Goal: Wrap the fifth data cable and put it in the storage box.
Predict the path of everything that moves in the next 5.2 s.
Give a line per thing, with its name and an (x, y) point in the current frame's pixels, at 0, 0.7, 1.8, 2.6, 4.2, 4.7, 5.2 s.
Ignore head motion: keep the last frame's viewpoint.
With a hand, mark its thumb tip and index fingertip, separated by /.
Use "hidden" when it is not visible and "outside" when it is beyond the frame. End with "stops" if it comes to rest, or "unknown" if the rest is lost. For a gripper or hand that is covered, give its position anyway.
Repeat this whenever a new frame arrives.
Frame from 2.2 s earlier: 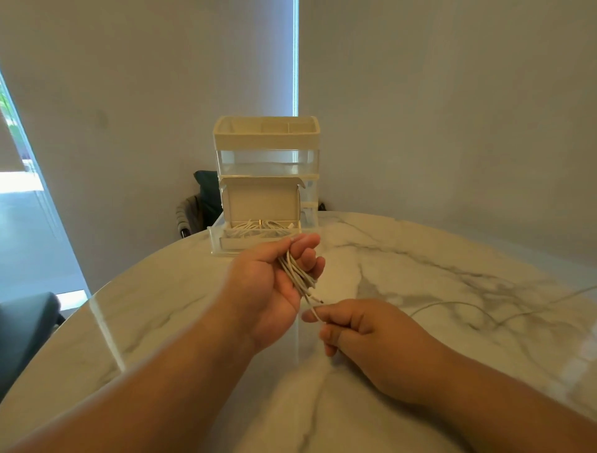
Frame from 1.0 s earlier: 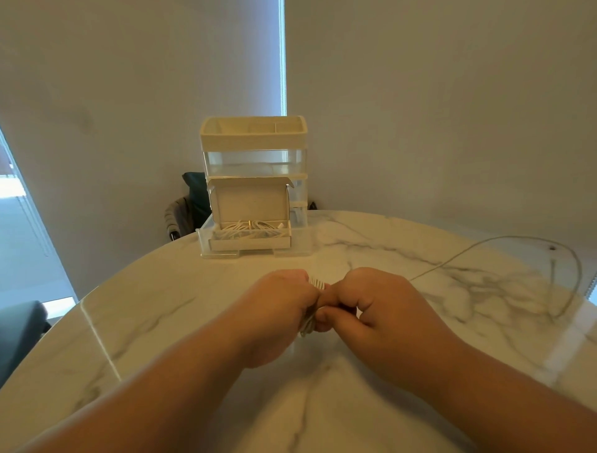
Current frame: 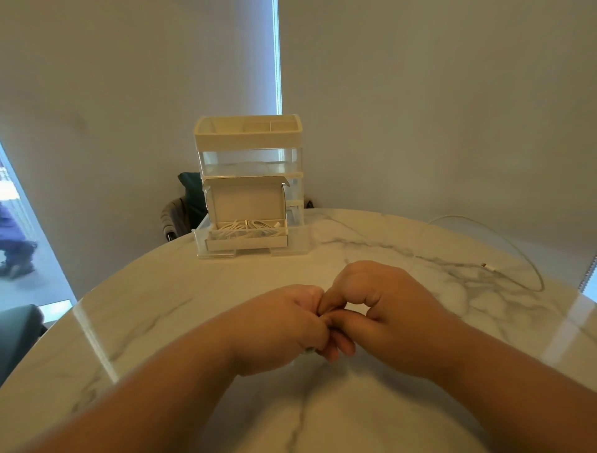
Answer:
white data cable: (319, 316) (340, 319) (338, 323) (336, 311) (290, 282) (310, 282) (311, 335)
left hand: (321, 345)/(343, 339) (333, 346)/(357, 341) (359, 316)/(373, 344) (359, 307)/(373, 328) (296, 248)/(305, 247) (335, 298)/(311, 301) (321, 313)/(325, 318)
right hand: (329, 317)/(322, 323) (340, 304)/(337, 303) (336, 291)/(335, 292) (338, 285)/(336, 286) (309, 311)/(303, 315) (310, 322)/(300, 327) (313, 323)/(305, 322)

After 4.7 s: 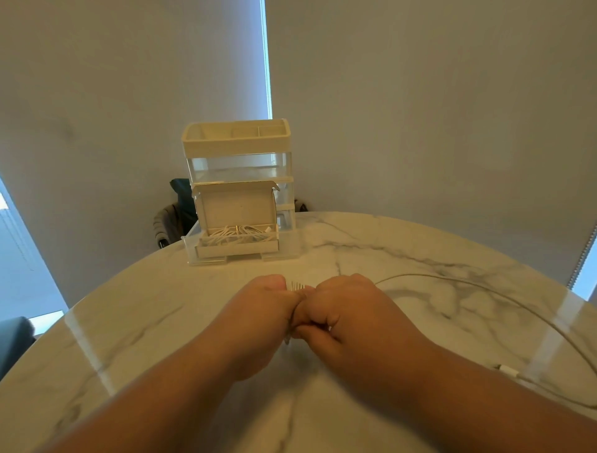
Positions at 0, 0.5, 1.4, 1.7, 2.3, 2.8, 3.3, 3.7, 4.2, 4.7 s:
white data cable: (296, 289) (297, 342) (317, 327) (325, 319) (308, 312) (297, 271) (265, 280) (281, 298) (300, 335) (309, 336)
left hand: (321, 304)/(297, 307) (309, 319)/(310, 325) (332, 340)/(345, 342) (338, 329)/(350, 344) (331, 301)/(337, 330) (271, 241)/(282, 255) (264, 250)/(279, 238) (290, 276)/(301, 270) (296, 294)/(307, 311) (324, 278)/(352, 323)
right hand: (296, 329)/(287, 334) (300, 330)/(291, 329) (321, 300)/(310, 303) (323, 295)/(317, 299) (320, 294)/(312, 306) (300, 319)/(285, 340) (285, 331)/(271, 328) (290, 331)/(302, 341) (302, 329)/(302, 332) (315, 309)/(309, 316)

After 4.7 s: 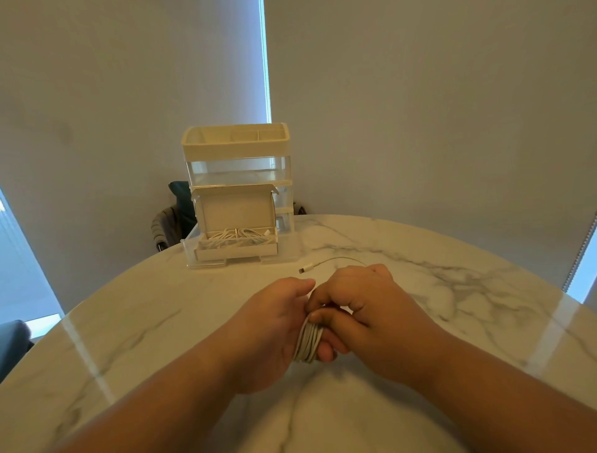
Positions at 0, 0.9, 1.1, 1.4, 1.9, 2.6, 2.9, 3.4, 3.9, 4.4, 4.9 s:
white data cable: (309, 339) (330, 327) (314, 317) (288, 305) (271, 287) (252, 282) (272, 294) (305, 323) (303, 294) (288, 290) (297, 298)
left hand: (324, 281)/(352, 326) (338, 299)/(356, 339) (332, 289)/(349, 327) (292, 256)/(305, 266) (273, 251)/(286, 243) (248, 257)/(258, 248) (273, 260)/(291, 257) (315, 287)/(329, 296) (325, 307)/(334, 313) (308, 287)/(318, 291) (314, 295)/(330, 309)
right hand: (315, 312)/(309, 319) (323, 294)/(315, 300) (321, 309)/(310, 321) (301, 327)/(307, 355) (279, 343)/(266, 341) (285, 342)/(293, 351) (286, 331)/(303, 345) (312, 309)/(322, 309) (321, 304)/(315, 309) (320, 285)/(310, 259) (315, 302)/(301, 312)

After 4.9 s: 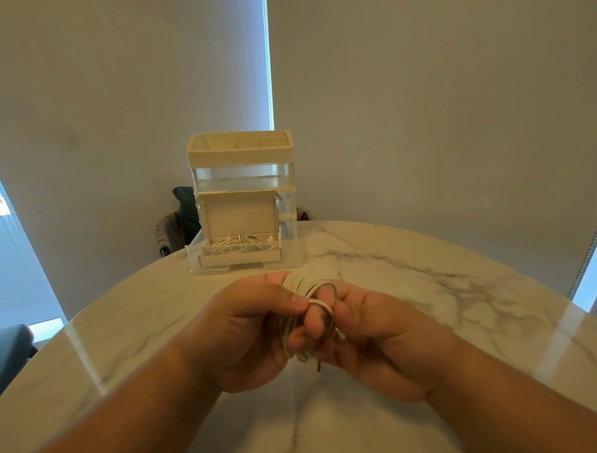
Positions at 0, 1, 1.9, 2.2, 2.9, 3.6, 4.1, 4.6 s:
white data cable: (304, 306) (290, 329) (305, 320) (307, 320) (311, 320) (307, 301) (308, 306) (315, 317)
left hand: (321, 303)/(337, 317) (323, 264)/(326, 298) (312, 298)/(324, 303) (311, 303)/(320, 303) (309, 297)/(320, 304) (312, 286)/(311, 267) (307, 286)/(309, 266) (308, 295)/(302, 289)
right hand: (322, 310)/(309, 320) (295, 304)/(281, 315) (301, 300)/(298, 313) (303, 310)/(299, 312) (313, 306)/(311, 320) (325, 291)/(312, 305) (323, 295)/(312, 302) (324, 288)/(313, 279)

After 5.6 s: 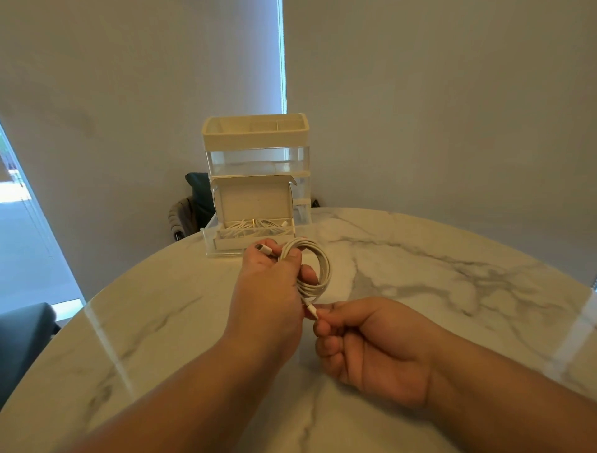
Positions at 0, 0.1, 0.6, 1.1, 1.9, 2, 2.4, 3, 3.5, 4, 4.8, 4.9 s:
white data cable: (305, 267) (301, 265) (316, 269) (313, 271) (321, 279) (326, 279) (330, 280) (330, 282) (319, 277) (323, 274) (319, 276) (323, 280)
left hand: (293, 248)/(285, 246) (287, 247)/(282, 244) (306, 253)/(298, 248) (299, 254)/(300, 247) (329, 241)/(329, 247) (337, 242)/(337, 250) (334, 248)/(335, 257) (327, 246)/(331, 263) (314, 242)/(318, 245) (318, 237)/(320, 239) (312, 243)/(317, 249) (312, 245)/(317, 253)
right hand: (314, 326)/(304, 316) (314, 324)/(310, 315) (319, 322)/(318, 317) (330, 301)/(312, 291) (342, 290)/(339, 285) (349, 295)/(345, 288) (353, 274)/(350, 271) (328, 306)/(313, 295) (341, 282)/(329, 281) (346, 298)/(323, 287) (325, 296)/(321, 272) (328, 296)/(337, 259)

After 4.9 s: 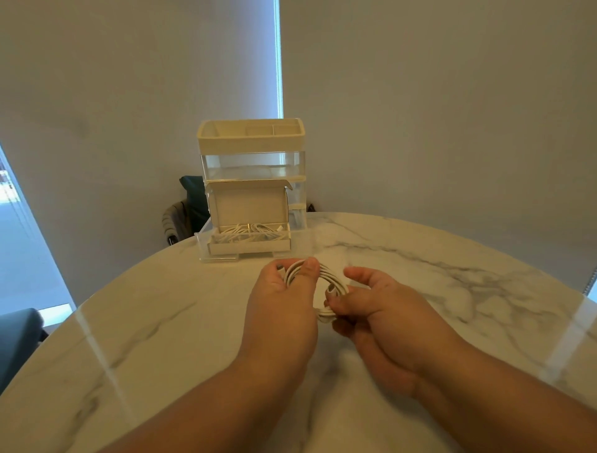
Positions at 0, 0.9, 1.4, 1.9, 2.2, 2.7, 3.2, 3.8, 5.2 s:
white data cable: (319, 288) (326, 297) (324, 297) (321, 300) (319, 299) (315, 310) (315, 308) (321, 288) (336, 292)
left hand: (309, 252)/(314, 259) (323, 267)/(320, 278) (318, 275)/(313, 283) (312, 272)/(309, 280) (311, 271)/(306, 281) (315, 284)/(308, 293) (319, 272)/(318, 274) (311, 267)/(305, 266) (319, 270)/(329, 276)
right hand: (325, 304)/(334, 266) (328, 319)/(333, 297) (319, 323)/(318, 285) (319, 314)/(328, 284) (318, 322)/(316, 288) (317, 308)/(322, 302) (321, 295)/(327, 298) (345, 263)/(351, 272) (348, 263)/(352, 277)

